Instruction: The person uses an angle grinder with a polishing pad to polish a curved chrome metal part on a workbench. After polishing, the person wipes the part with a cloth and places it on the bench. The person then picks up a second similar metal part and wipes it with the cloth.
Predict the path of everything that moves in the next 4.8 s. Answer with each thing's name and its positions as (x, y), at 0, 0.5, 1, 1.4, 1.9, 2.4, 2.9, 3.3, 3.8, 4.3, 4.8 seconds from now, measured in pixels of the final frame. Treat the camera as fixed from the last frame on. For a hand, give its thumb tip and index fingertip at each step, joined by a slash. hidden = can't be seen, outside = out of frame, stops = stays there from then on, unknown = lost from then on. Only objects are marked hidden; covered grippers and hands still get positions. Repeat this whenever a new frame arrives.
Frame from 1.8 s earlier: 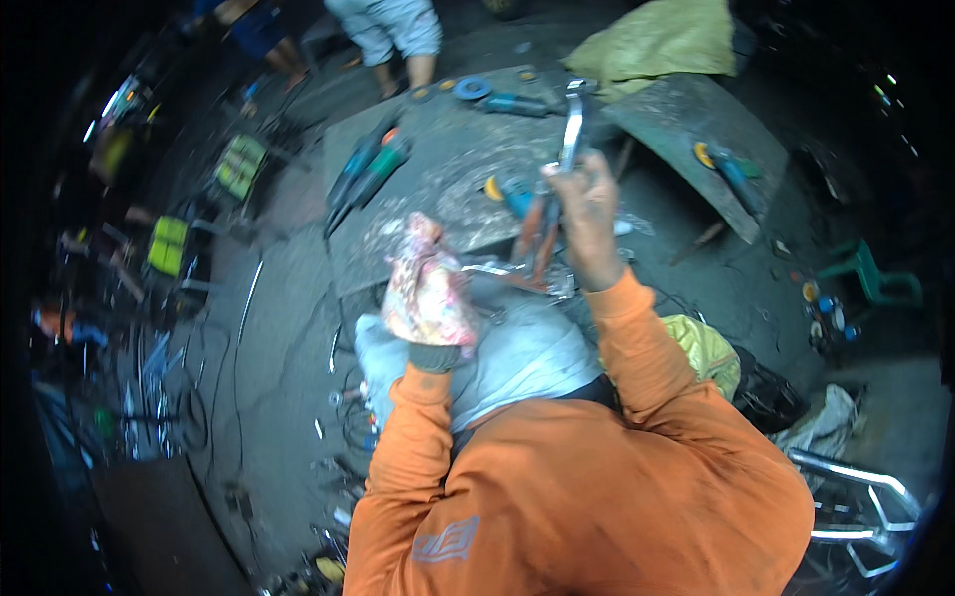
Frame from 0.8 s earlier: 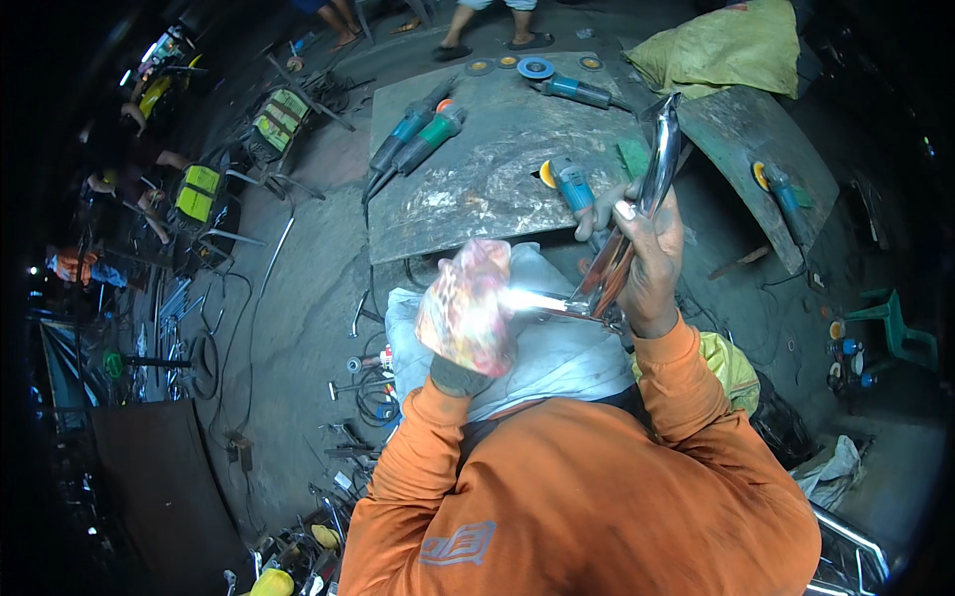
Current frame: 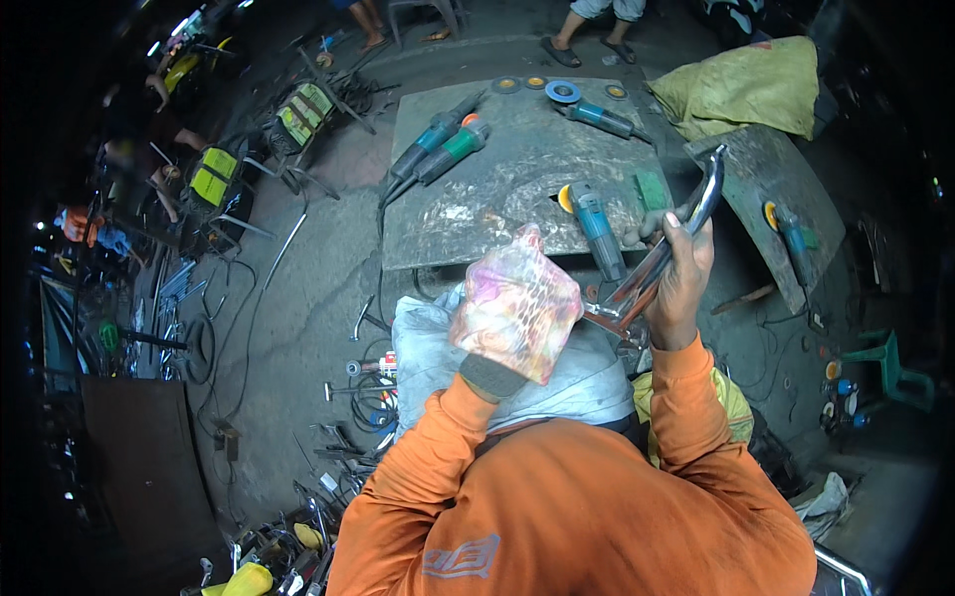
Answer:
curved chrome metal part: (642, 283) (624, 277) (639, 289) (677, 297) (674, 290) (650, 273) (646, 266) (646, 257) (611, 236) (619, 239) (644, 252)
pink patterned cloth: (516, 307) (521, 291) (518, 290) (515, 297) (531, 297) (526, 307) (510, 308) (507, 302) (504, 305) (508, 331) (531, 330)
left hand: (519, 285)/(548, 250) (482, 261)/(504, 224) (561, 297)/(555, 266) (570, 304)/(564, 273) (571, 291)/(562, 254) (564, 295)/(553, 255) (548, 300)/(536, 256) (537, 301)/(542, 276) (507, 302)/(531, 285) (521, 326)/(538, 292) (532, 323)/(556, 291)
right hand: (668, 218)/(672, 209) (652, 217)/(666, 205) (663, 213)/(689, 183) (556, 257)/(565, 250) (571, 252)/(577, 244) (540, 247)/(562, 261) (529, 251)/(556, 261) (539, 244)/(567, 253) (517, 268)/(540, 254) (527, 277)/(558, 283) (572, 286)/(580, 282)

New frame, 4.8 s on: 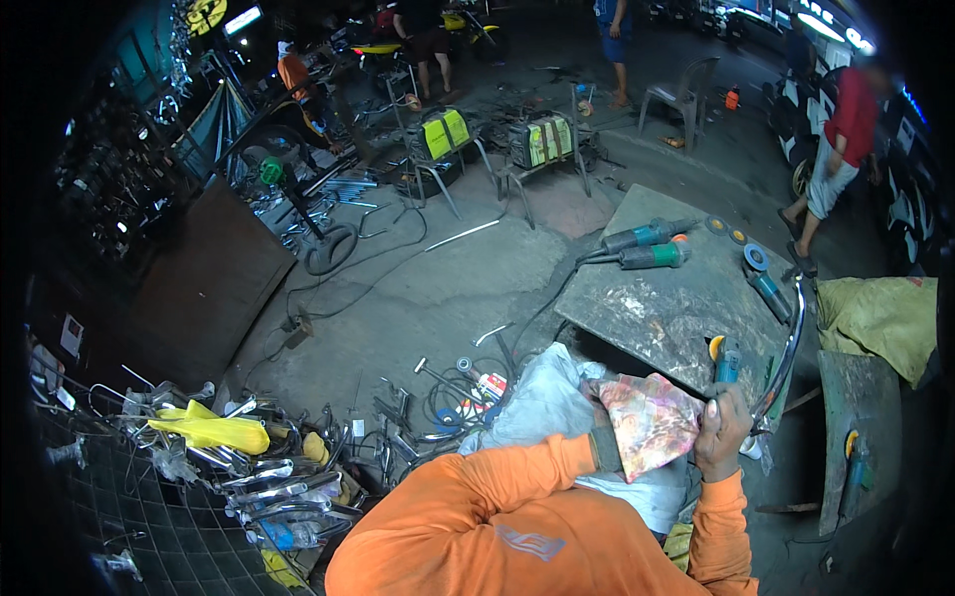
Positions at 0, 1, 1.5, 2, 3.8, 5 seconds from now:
curved chrome metal part: (764, 405) (754, 414) (746, 393) (737, 400) (743, 402) (724, 393)
pink patterned cloth: (651, 422) (644, 422) (604, 420) (604, 418) (598, 413) (589, 415)
left hand: (656, 417)/(685, 405) (665, 422)/(684, 415) (628, 440)/(640, 410) (647, 420)/(660, 392) (635, 418)/(640, 395) (617, 438)/(633, 401)
right hand: (709, 402)/(711, 405) (689, 419)/(695, 387) (665, 391)/(675, 380) (645, 388)/(666, 359) (654, 391)/(669, 361) (628, 403)/(645, 373)

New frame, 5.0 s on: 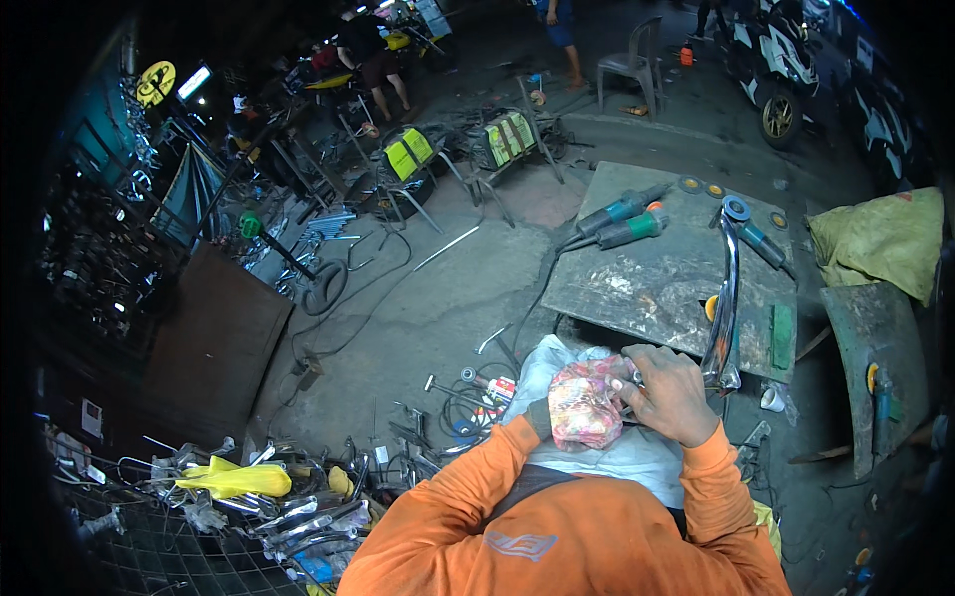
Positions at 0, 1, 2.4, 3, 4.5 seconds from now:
curved chrome metal part: (716, 358) (734, 348) (711, 348) (708, 345) (699, 340)
pink patterned cloth: (586, 404) (616, 395) (603, 405) stops
left hand: (618, 422)/(628, 382) (641, 412)/(657, 382) (627, 420)/(636, 384) (619, 406)/(633, 383) (624, 413)/(631, 377)
right hand: (617, 387)/(631, 353) (648, 365)/(658, 344) (630, 365)/(632, 347) (627, 362)/(630, 345) (621, 362)/(622, 347)

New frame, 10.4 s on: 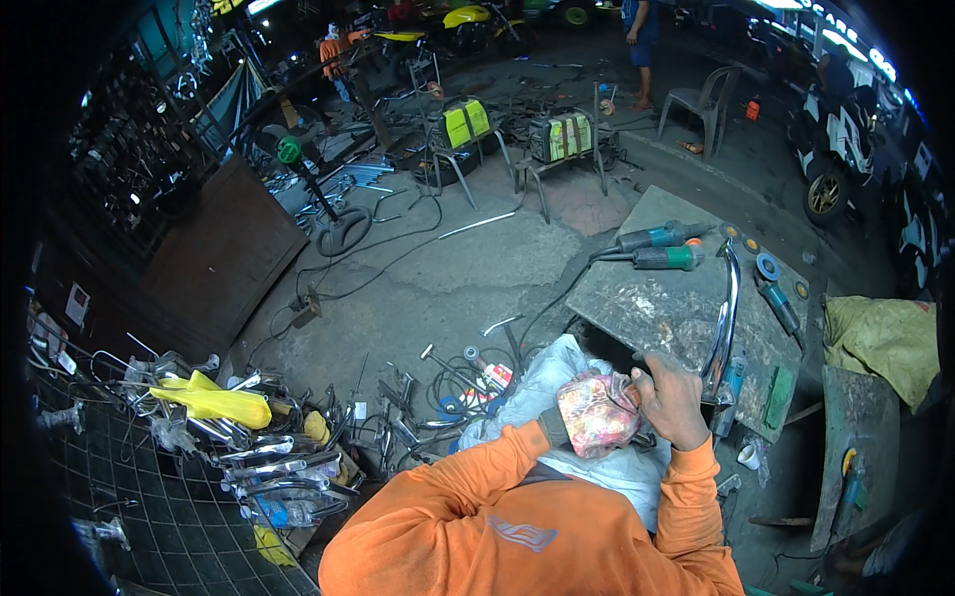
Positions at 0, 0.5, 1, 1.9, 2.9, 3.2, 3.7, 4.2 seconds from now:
curved chrome metal part: (715, 374) (713, 374) (729, 387) (732, 386) (736, 403) (721, 391) (723, 393) (733, 396)
pink patterned cloth: (598, 413) (598, 414) (616, 393) (613, 413) (601, 416) (615, 414) (600, 416) (608, 414)
left hand: (616, 431)/(631, 401) (614, 411)/(632, 391) (648, 397)/(658, 381) (650, 425)/(658, 398) (626, 426)/(643, 409) (637, 437)/(654, 413) (633, 438)/(640, 410) (641, 433)/(654, 404)
right hand: (642, 372)/(645, 362) (640, 372)/(642, 359) (662, 359)/(662, 347) (644, 354)/(660, 351) (653, 366)/(642, 364) (638, 361)/(629, 358) (638, 365)/(636, 360) (651, 363)/(650, 357)

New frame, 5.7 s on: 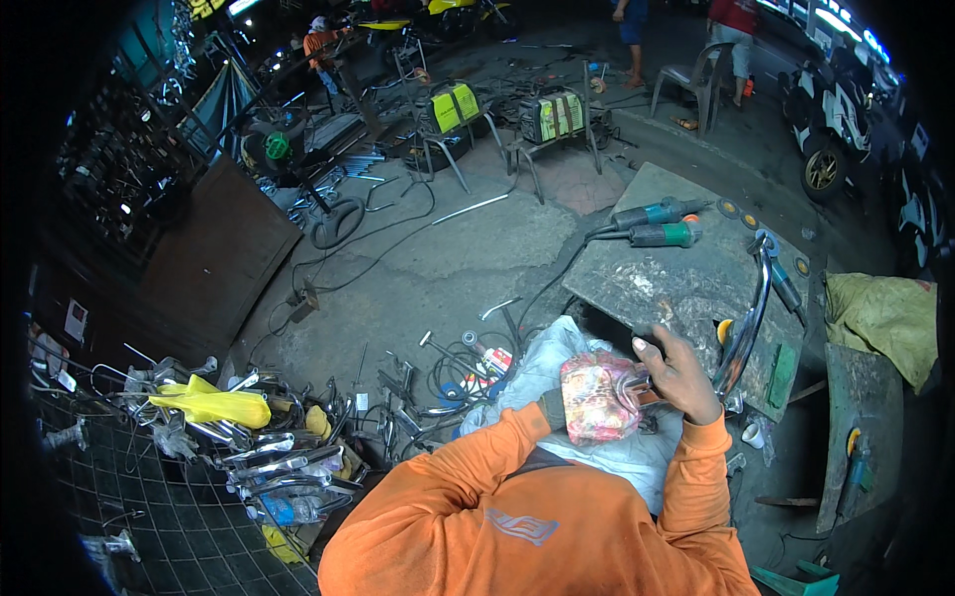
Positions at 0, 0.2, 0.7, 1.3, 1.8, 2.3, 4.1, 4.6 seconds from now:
curved chrome metal part: (730, 372) (730, 371) (732, 372) (735, 380) (725, 378) (726, 385) (741, 379) (739, 393)
left hand: (615, 378)/(640, 372) (617, 384)/(640, 375) (628, 412)/(642, 380) (631, 388)/(653, 380) (621, 399)/(633, 385) (625, 401)/(641, 380) (621, 392)/(635, 374) (644, 402)/(652, 366)

